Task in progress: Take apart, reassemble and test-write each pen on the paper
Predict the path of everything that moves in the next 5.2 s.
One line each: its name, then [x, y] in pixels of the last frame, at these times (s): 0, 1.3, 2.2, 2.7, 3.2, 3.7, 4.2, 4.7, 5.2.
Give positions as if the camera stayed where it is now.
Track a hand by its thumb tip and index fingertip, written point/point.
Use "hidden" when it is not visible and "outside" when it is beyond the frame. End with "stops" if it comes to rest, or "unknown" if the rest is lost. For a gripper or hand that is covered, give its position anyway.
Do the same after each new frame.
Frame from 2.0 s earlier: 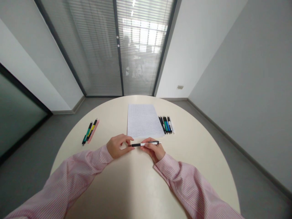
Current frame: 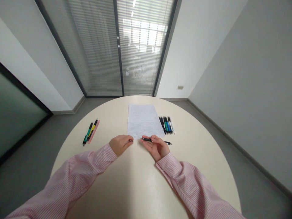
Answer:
white pen with black grip: [156, 141] [157, 140] [156, 141] [162, 139] [161, 140] [160, 140] [164, 139] [161, 136] [158, 141]
thin ink refill: hidden hidden [140, 139] [146, 134] [144, 136] [142, 140] [133, 133] [139, 143] [137, 143]
left hand: [132, 142]/[133, 140] [129, 141]/[132, 138] [136, 140]/[136, 140] [132, 141]/[130, 143] [134, 145]/[130, 148] [135, 144]/[134, 141] [125, 139]/[126, 137] [138, 157]/[142, 155] [138, 156]/[141, 154]
right hand: [153, 141]/[153, 140] [153, 140]/[154, 140] [150, 140]/[149, 138] [156, 138]/[157, 135] [155, 138]/[155, 136] [153, 140]/[153, 138] [159, 136]/[159, 134] [156, 132]/[156, 131] [151, 138]/[149, 136]

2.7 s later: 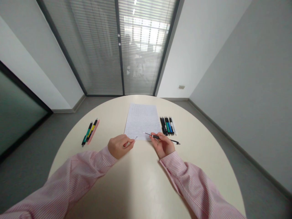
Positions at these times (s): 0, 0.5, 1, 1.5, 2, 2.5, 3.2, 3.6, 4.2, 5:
white pen with black grip: [165, 139] [164, 140] [162, 140] [167, 139] [163, 135] [161, 141] [148, 145] [148, 144] [148, 144] [149, 141]
thin ink refill: [148, 134] [146, 135] [144, 140] [135, 132] [141, 143] [139, 143] stops
left hand: [133, 141]/[132, 143] [135, 144]/[131, 148] [137, 144]/[136, 141] [127, 138]/[128, 136] [140, 157]/[144, 155] [140, 156]/[143, 155] [141, 164]/[143, 164] unknown
right hand: [159, 137]/[159, 135] [157, 138]/[157, 136] [156, 140]/[155, 138] [162, 136]/[162, 134] [158, 131]/[159, 131] [154, 138]/[152, 136] [149, 144]/[142, 137] [148, 166]/[148, 170] [142, 183]/[144, 185] [150, 143]/[152, 145]

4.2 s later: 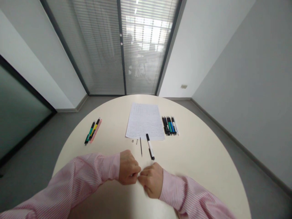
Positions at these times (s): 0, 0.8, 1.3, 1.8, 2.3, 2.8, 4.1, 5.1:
white pen with black grip: [150, 147] [150, 142] [158, 138] [154, 142] [153, 145] stops
thin ink refill: [141, 147] [141, 147] [140, 145] [131, 133] [131, 135] [138, 139] hidden hidden
small pen spring: [137, 142] [137, 142] [137, 142] [137, 142] [137, 142] hidden [138, 143] [134, 135]
left hand: [135, 173]/[132, 174] [141, 167]/[136, 166] [143, 156]/[143, 156] [126, 135]/[125, 133] [125, 134]/[123, 131] [137, 143]/[138, 138] [138, 142]/[137, 141] [131, 134]/[129, 132]
right hand: [144, 185]/[145, 187] [151, 144]/[154, 147] [158, 142]/[157, 141] [155, 145]/[153, 142] [154, 146]/[150, 144] stops

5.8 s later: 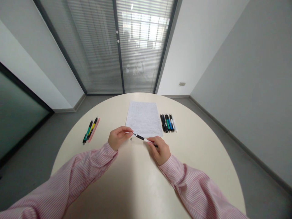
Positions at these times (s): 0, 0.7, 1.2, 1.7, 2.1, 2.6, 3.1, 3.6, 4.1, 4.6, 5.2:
white pen with black grip: [147, 141] [148, 140] [148, 140] [148, 141] [148, 143] [147, 144] [146, 147] [148, 148] [148, 149] [148, 148] [147, 146]
silver pen tip cone: [131, 139] [131, 138] [132, 133] [134, 137] [135, 141] [136, 141] [136, 143] [136, 143] [136, 144] [136, 144] [135, 141]
left hand: [133, 134]/[131, 131] [132, 139]/[133, 137] [133, 134]/[132, 132] [134, 138]/[134, 136] [135, 140]/[135, 139] [135, 141]/[136, 139] [135, 143]/[136, 140] [136, 144]/[138, 140] [136, 145]/[138, 141] [137, 144]/[138, 139] [135, 142]/[137, 137]
right hand: [149, 143]/[147, 141] [150, 142]/[148, 140] [150, 142]/[148, 140] [150, 143]/[148, 141] [151, 143]/[148, 142] [148, 146]/[146, 145] [147, 147]/[145, 148] [145, 150]/[144, 146] [144, 151]/[145, 147] [145, 149]/[145, 147] [145, 148]/[146, 145]

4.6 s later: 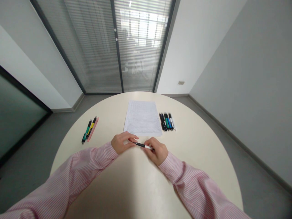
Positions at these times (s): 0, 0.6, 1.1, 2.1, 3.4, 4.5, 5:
white pen with black grip: [147, 147] [146, 144] [145, 142] [153, 123] [146, 126] stops
left hand: [136, 143]/[137, 138] [135, 141]/[136, 136] [134, 140]/[136, 135] [139, 154]/[134, 155] [134, 143]/[136, 136] stops
right hand: [144, 148]/[145, 146] [145, 146]/[146, 144] [146, 145]/[148, 142] [164, 110]/[156, 120] [139, 121]/[141, 124] [135, 128]/[139, 132] [135, 128]/[139, 132]

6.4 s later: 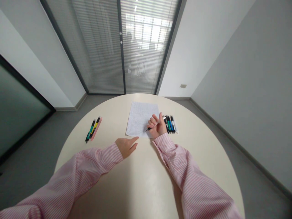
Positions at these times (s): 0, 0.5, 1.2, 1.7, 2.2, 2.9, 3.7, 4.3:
white pen with black grip: [156, 124] [155, 124] [171, 124] [180, 122] [180, 126] stops
pink pen: [97, 129] [97, 129] [97, 129] [97, 129] [97, 129] [97, 129] [106, 123] [116, 126]
left hand: [136, 144]/[138, 138] [136, 144]/[138, 138] [137, 144]/[138, 138] [137, 144]/[138, 138] [137, 144]/[138, 138] [138, 142]/[137, 142] [109, 122]/[104, 126] [114, 119]/[114, 117]
right hand: [161, 113]/[154, 116] [165, 114]/[157, 124] [180, 116]/[174, 118] [181, 125]/[182, 125] [182, 125]/[182, 124] [142, 154]/[144, 156] [145, 155]/[149, 158] [145, 153]/[148, 156]

